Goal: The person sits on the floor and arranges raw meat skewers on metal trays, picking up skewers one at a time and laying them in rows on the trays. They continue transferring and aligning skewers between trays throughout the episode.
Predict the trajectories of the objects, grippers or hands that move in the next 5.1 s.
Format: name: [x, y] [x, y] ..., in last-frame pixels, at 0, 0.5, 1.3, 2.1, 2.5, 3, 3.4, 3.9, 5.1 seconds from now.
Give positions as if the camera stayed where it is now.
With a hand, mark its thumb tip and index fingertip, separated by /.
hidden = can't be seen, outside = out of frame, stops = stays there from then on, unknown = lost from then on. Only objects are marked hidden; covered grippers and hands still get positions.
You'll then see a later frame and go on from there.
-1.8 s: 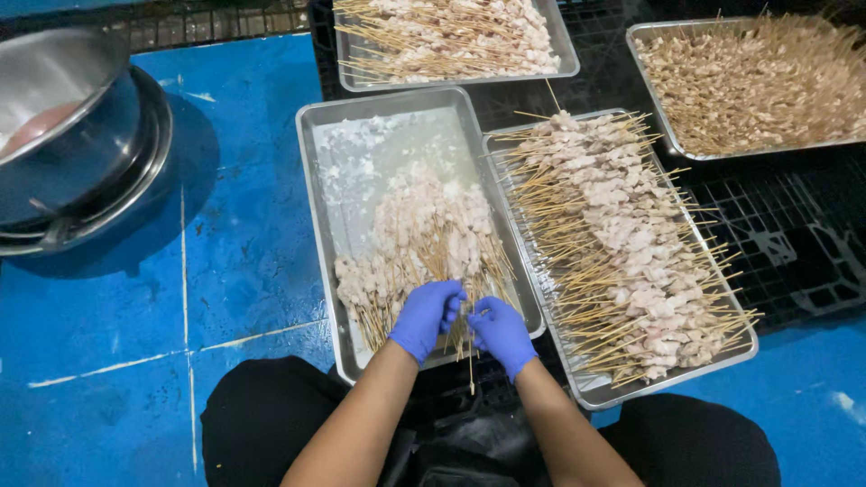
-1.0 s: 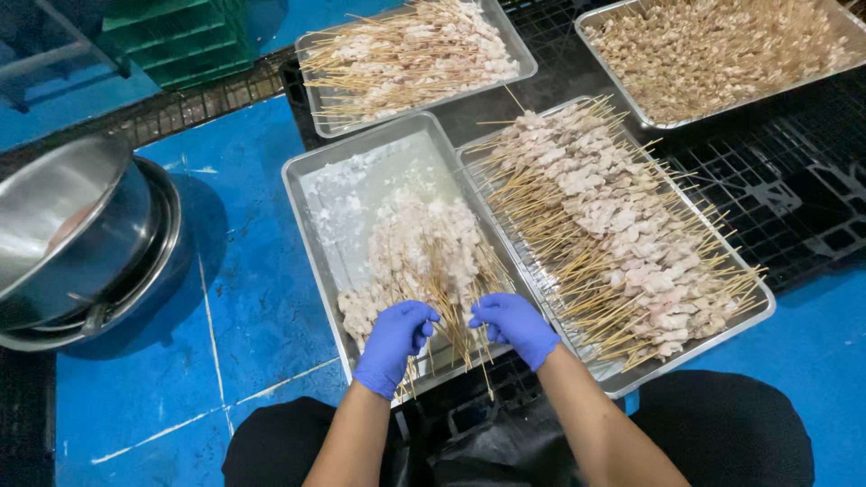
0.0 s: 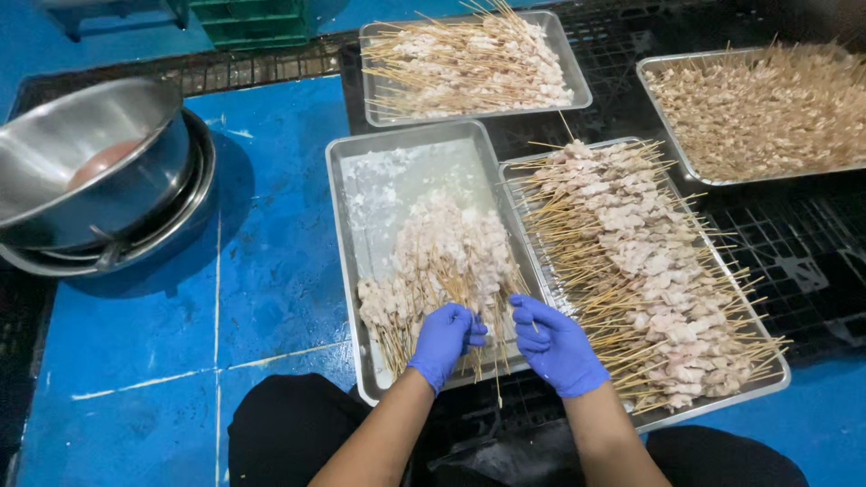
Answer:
small bunch of raw meat skewers: [516, 281] [512, 273] [526, 270] [520, 284] [541, 265] [598, 183] [589, 184] hidden hidden
left hand: [467, 313]/[474, 320] [497, 323]/[504, 328] [495, 328]/[500, 335] [493, 334]/[502, 336] [511, 327]/[522, 327] [529, 371]/[529, 364] [533, 380]/[526, 371] [522, 378]/[508, 385] [513, 374]/[515, 383]
right hand: [531, 307]/[513, 303] [528, 313]/[513, 308] [526, 317]/[528, 319] [495, 322]/[490, 324] [529, 302]/[519, 304] [547, 179]/[551, 184] [536, 195]/[550, 202] [516, 320]/[530, 324] [512, 334]/[511, 343]

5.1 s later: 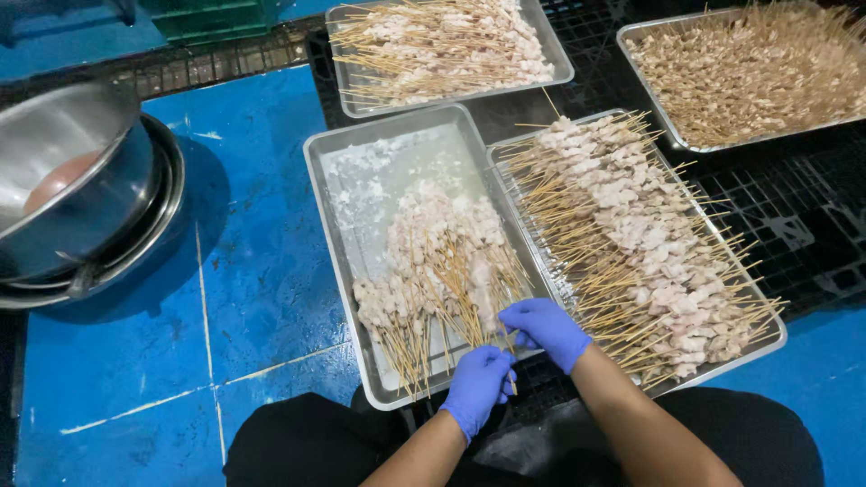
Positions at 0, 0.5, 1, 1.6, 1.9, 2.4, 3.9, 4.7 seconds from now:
small bunch of raw meat skewers: [487, 300] [481, 301] [466, 301] [475, 290] [472, 290] [470, 279] [574, 160] hidden
left hand: [509, 355]/[512, 363] [500, 355]/[504, 360] [487, 345]/[490, 353] [489, 341]/[497, 347] [470, 335]/[481, 335] [463, 313]/[472, 311] [510, 336]/[521, 333] [555, 418]/[541, 397]
right hand: [505, 315]/[505, 324] [501, 321]/[499, 327] [525, 313]/[523, 320] [491, 320]/[493, 327] [521, 311]/[527, 310] [512, 316]/[513, 319] [536, 159]/[528, 151] [433, 266]/[454, 253]

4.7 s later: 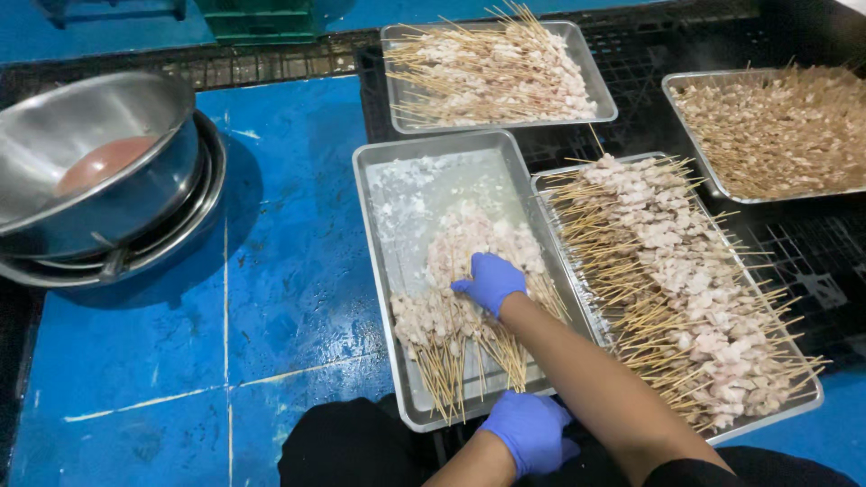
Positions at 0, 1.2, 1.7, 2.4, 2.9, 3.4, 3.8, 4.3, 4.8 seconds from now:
large bunch of raw meat skewers: hidden hidden [499, 249] [491, 244] [512, 210] [514, 316] [497, 319] [497, 319] [497, 309]
left hand: [573, 453]/[558, 430] [570, 423]/[552, 422] [558, 404]/[540, 403] [571, 399]/[556, 400] [566, 392]/[555, 396] [514, 363]/[505, 368] [487, 346]/[473, 349] [480, 322]/[484, 334] [490, 354]/[498, 361]
right hand: [456, 285]/[476, 274] [517, 266]/[520, 259] [503, 281]/[522, 265] [513, 252]/[517, 267] [545, 212]/[550, 228] [541, 353]/[539, 370] [508, 355]/[521, 361] [489, 358]/[498, 359] [500, 336]/[498, 341]

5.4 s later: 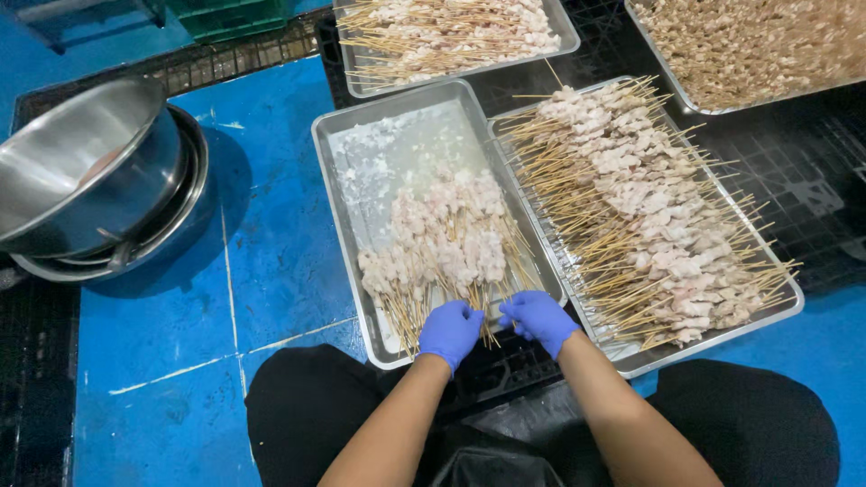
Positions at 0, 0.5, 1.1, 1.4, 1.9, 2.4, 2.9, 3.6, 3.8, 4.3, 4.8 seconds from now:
left hand: [484, 310]/[471, 319] [477, 307]/[484, 321] [460, 290]/[466, 298] [451, 283]/[458, 294] [470, 309]/[478, 317] [490, 315]/[491, 319] [486, 298]/[486, 307] [475, 308]/[464, 317] [478, 313]/[471, 320] [485, 304]/[487, 315] [489, 309]/[489, 320]
right hand: [500, 307]/[503, 316] [485, 302]/[491, 316] [472, 311]/[477, 317] [467, 310]/[483, 315] [488, 295]/[491, 308] [486, 298]/[486, 308] [509, 282]/[501, 290] [500, 287]/[491, 296] [504, 285]/[496, 292] [493, 288]/[485, 292] [489, 286]/[480, 293]

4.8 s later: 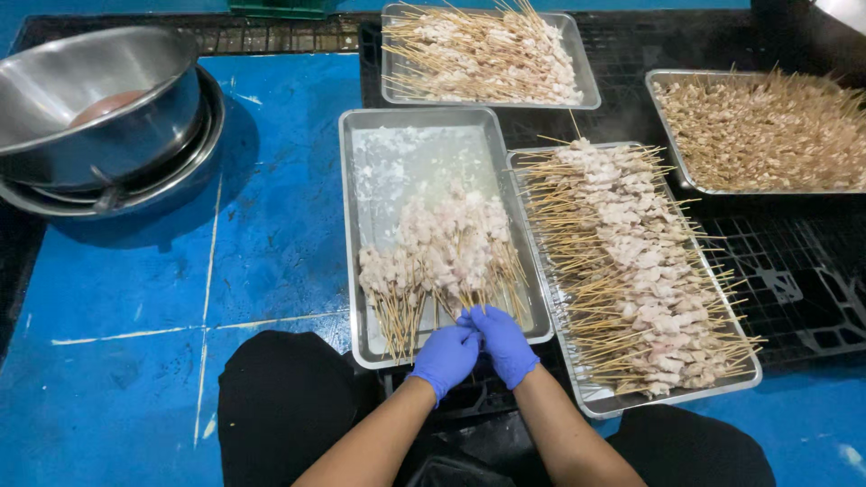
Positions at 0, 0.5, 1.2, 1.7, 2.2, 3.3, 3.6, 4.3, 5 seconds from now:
large bunch of raw meat skewers: [470, 275] [487, 264] [485, 265] [589, 224] [620, 214] hidden hidden hidden hidden
left hand: [475, 332]/[471, 343] [476, 350]/[481, 361] [465, 323]/[465, 323] [500, 340]/[497, 331] [506, 383]/[505, 363] [518, 416]/[494, 414] [528, 419]/[509, 417] [521, 404]/[501, 403] [526, 394]/[508, 395]
right hand: [476, 309]/[465, 314] [483, 300]/[480, 306] [468, 310]/[456, 307] [561, 258]/[560, 253] [581, 208]/[566, 196] [474, 284]/[495, 277] [483, 295]/[502, 278] [485, 272]/[485, 283] [493, 249]/[490, 260]

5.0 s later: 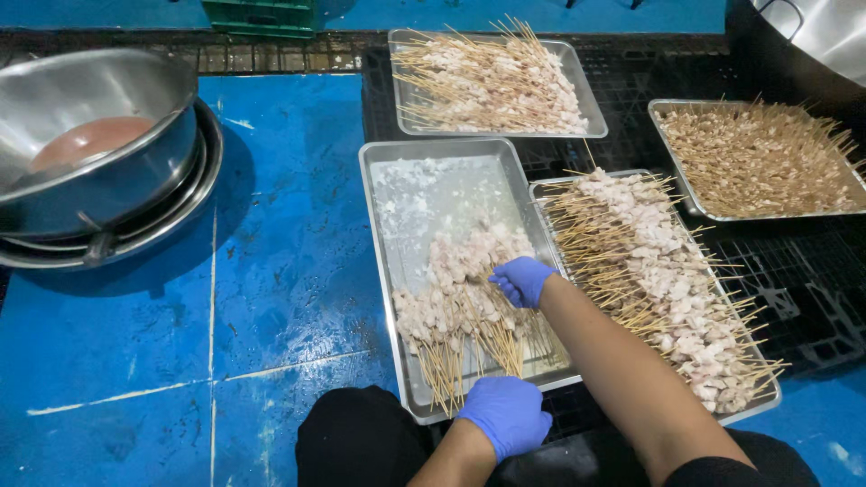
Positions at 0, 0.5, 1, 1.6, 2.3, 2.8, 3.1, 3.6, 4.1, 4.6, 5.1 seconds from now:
bunch of raw meat skewers: [484, 257] [500, 254] [484, 310] [471, 317] hidden hidden hidden hidden hidden hidden hidden
single raw meat skewer: hidden hidden hidden hidden [488, 313] [558, 281] [613, 276] hidden hidden hidden hidden
single raw meat skewer: hidden hidden hidden hidden hidden hidden hidden hidden [435, 267] [524, 270] hidden
left hand: [546, 418]/[525, 418] [541, 407]/[520, 410] [500, 369]/[484, 374] [436, 291]/[432, 285] [460, 328]/[467, 329] [493, 332]/[500, 326] [465, 308]/[469, 302] [421, 265]/[413, 264] [440, 268]/[432, 272] [503, 310]/[506, 312] [447, 287]/[427, 284]
right hand: [490, 267]/[488, 278] [523, 262]/[524, 276] [502, 350]/[492, 363] [501, 361]/[501, 360] [474, 348]/[465, 342] [537, 331]/[526, 330] [606, 294]/[593, 290] [516, 321]/[503, 322] [507, 326]/[496, 326] [508, 326]/[499, 331] [566, 295]/[552, 293]

